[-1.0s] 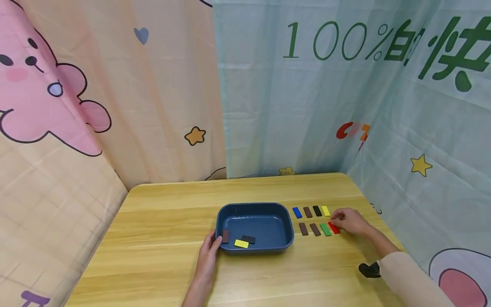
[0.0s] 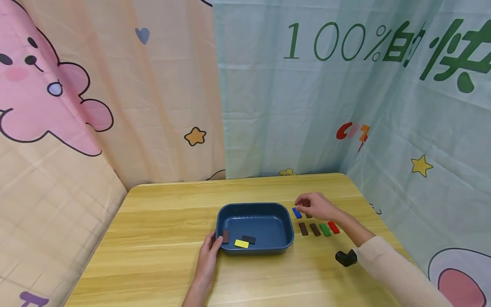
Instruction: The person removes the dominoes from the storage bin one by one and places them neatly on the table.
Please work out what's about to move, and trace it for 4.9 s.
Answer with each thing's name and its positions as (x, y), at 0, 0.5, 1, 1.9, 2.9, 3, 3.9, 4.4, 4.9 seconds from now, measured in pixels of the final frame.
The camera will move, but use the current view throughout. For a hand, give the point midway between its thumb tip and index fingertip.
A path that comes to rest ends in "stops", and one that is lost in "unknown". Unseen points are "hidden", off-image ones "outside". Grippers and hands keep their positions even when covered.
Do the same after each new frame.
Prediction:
black domino: (249, 240) (249, 240) (249, 240) (249, 240) (258, 223) (261, 222) (294, 221) (309, 243) (310, 248)
right hand: (295, 209) (273, 214) (254, 228) (247, 240) (257, 225) (260, 223) (294, 222) (310, 243) (310, 250)

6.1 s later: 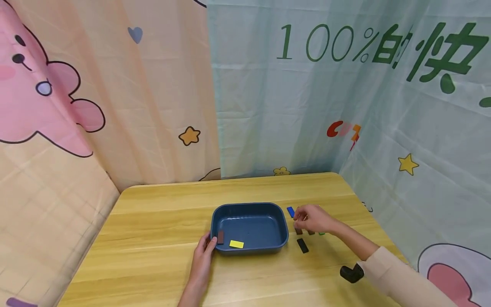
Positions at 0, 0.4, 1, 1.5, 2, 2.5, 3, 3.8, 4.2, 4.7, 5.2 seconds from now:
yellow domino: (236, 244) (236, 244) (236, 244) (236, 244) (236, 244) (236, 244) (237, 241) (249, 221) (263, 218) (277, 217) (291, 221)
right hand: (293, 225) (280, 218) (267, 219) (250, 223) (236, 232) (232, 245) (232, 240) (244, 221) (258, 217) (274, 215) (288, 219)

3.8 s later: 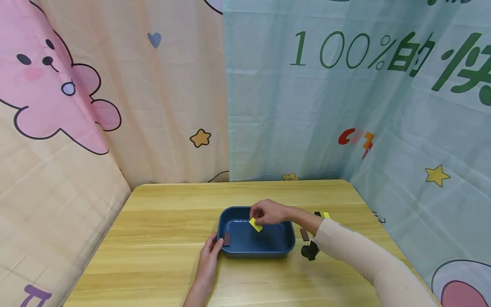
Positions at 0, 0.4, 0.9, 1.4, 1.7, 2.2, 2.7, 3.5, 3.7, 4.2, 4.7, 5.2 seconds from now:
yellow domino: (255, 224) (270, 222) (285, 221) (298, 227) (307, 232) (320, 248) (323, 253) stops
right hand: (251, 224) (265, 221) (281, 219) (295, 224) (305, 230) (317, 246) (321, 252) (314, 238) (303, 227) (278, 220) (262, 224) (237, 230)

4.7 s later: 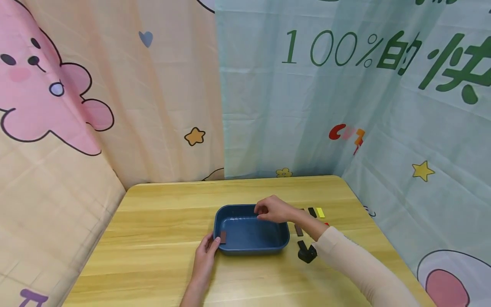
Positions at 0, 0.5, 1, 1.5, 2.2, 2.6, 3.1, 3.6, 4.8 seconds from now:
brown domino: (223, 238) (223, 238) (223, 238) (224, 237) (236, 227) (250, 221) (269, 220) (289, 221) (328, 247)
right hand: (255, 217) (231, 224) (223, 232) (221, 239) (231, 224) (245, 218) (265, 216) (285, 218) (324, 243)

